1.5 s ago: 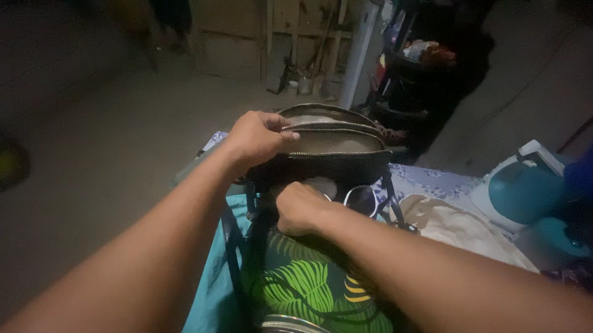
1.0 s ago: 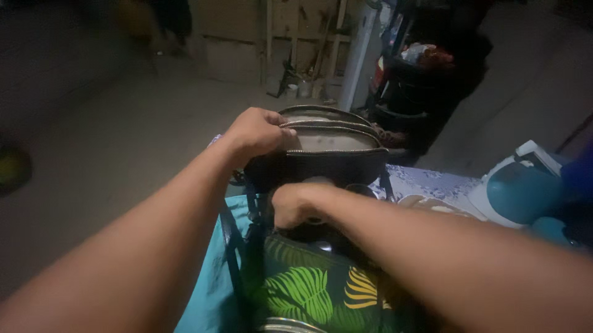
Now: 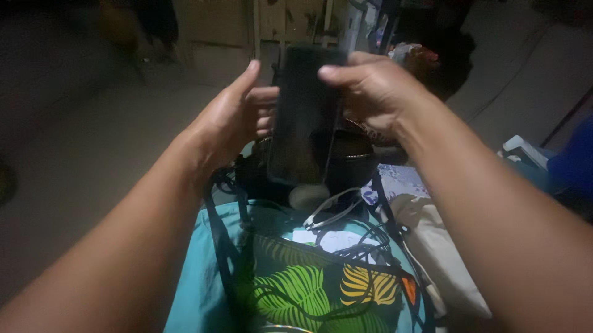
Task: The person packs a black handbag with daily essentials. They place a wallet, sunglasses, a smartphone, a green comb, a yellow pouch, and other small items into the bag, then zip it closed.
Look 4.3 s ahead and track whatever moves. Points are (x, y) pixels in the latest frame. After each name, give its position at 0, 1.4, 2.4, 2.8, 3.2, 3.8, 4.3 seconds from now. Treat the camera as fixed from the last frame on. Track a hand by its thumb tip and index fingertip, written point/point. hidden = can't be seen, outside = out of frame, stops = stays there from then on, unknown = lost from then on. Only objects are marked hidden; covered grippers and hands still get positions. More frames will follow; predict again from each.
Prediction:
black handbag: (329, 171) (314, 158) stops
black smartphone: (306, 116) (339, 73) (316, 101) (326, 105) (343, 88) (339, 98) (342, 94)
left hand: (260, 59)/(299, 92) (318, 150)/(294, 151) (332, 151)/(307, 156) (323, 150)/(287, 170) (340, 183)/(296, 172) (294, 149)/(287, 141) (295, 163)/(285, 145)
right hand: (325, 73)/(324, 68) (352, 70)/(353, 41) (329, 102)/(327, 76) (337, 108)/(329, 84) (358, 83)/(353, 52) (349, 97)/(345, 72) (353, 85)/(345, 53)

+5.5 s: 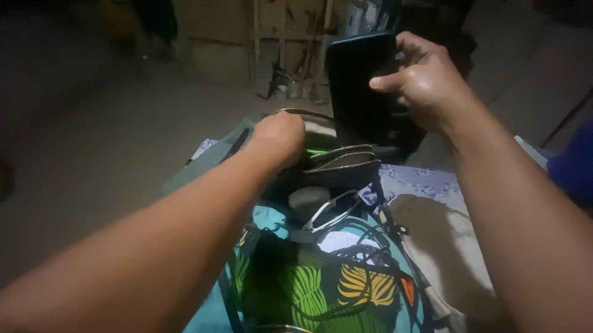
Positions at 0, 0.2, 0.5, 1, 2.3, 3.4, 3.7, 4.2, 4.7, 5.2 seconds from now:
black smartphone: (364, 91) (363, 90) (381, 87) (377, 87) (337, 111) hidden hidden hidden hidden hidden
green comb: (317, 152) hidden hidden hidden (293, 109) (281, 39) (299, 103) (292, 99) (290, 66) (322, 54)
left hand: (293, 144)/(293, 140) (292, 123)/(298, 107) (301, 163)/(310, 149) (300, 154)/(311, 140) (285, 85)/(278, 89) (296, 53)/(287, 36) (302, 130)/(287, 116) (290, 122)/(289, 116) (305, 67)/(292, 88) (343, 44)/(356, 23)
right hand: (374, 80)/(376, 59) (377, 78)/(397, 30) (396, 79)/(417, 32) (390, 84)/(389, 62) (354, 117)/(345, 86) (335, 146)/(327, 136) (320, 150)/(315, 133) (306, 159)/(305, 141) (310, 127)/(309, 131) (306, 46)/(281, 74)

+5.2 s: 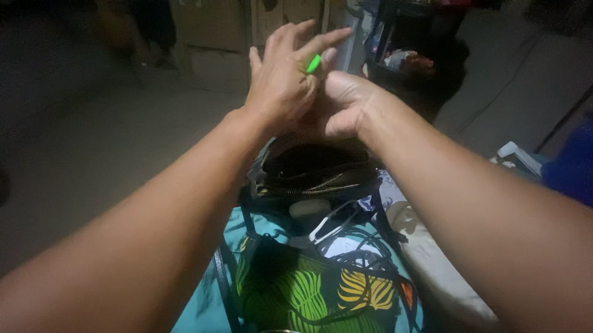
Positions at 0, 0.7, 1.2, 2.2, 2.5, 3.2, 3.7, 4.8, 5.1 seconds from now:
green comb: (313, 65) (338, 99) (331, 134) (333, 95) (320, 78) (305, 149) (306, 162) hidden hidden
left hand: (333, 56)/(346, 35) (325, 189)/(303, 165) (320, 179)/(301, 164) (291, 159)/(294, 154) (284, 164)/(278, 166) (293, 158)/(276, 146) (281, 152)/(275, 141) (311, 171)/(298, 142) (301, 151)/(292, 139)
right hand: (298, 58)/(274, 84) (347, 105)/(344, 99) (351, 120)/(354, 108) (338, 108)/(339, 97) (328, 105)/(333, 93) (329, 151)/(325, 144) (318, 154)/(330, 144) (291, 253)/(278, 249) (293, 255)/(297, 245)

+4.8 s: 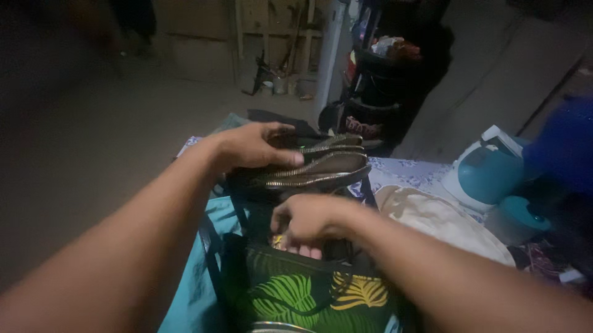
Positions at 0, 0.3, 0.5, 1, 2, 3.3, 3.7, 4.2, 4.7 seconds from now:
black handbag: (306, 168) (305, 163) (305, 158) (298, 159) stops
yellow slipper keychain: (278, 242) (277, 234) (275, 228) (323, 144) (253, 119) hidden (239, 160) (246, 145) (257, 178)
small red item: hidden hidden hidden hidden hidden (264, 188) (288, 142) (310, 94) (306, 104)
left hand: (304, 161)/(291, 132) (294, 141)/(285, 129) (284, 131)/(276, 125) (292, 87)/(295, 88) (198, 87)/(274, 71) (237, 134)/(225, 150) (224, 56)/(234, 58) (249, 64)/(268, 52) (281, 76)/(313, 90)
right hand: (284, 243)/(271, 239) (286, 245)/(290, 236) (278, 237)/(281, 227) (310, 112)/(315, 120) (321, 164)/(310, 181) (283, 174)/(289, 170) (301, 150)/(301, 146) (341, 86)/(327, 86) (325, 82)/(322, 97)

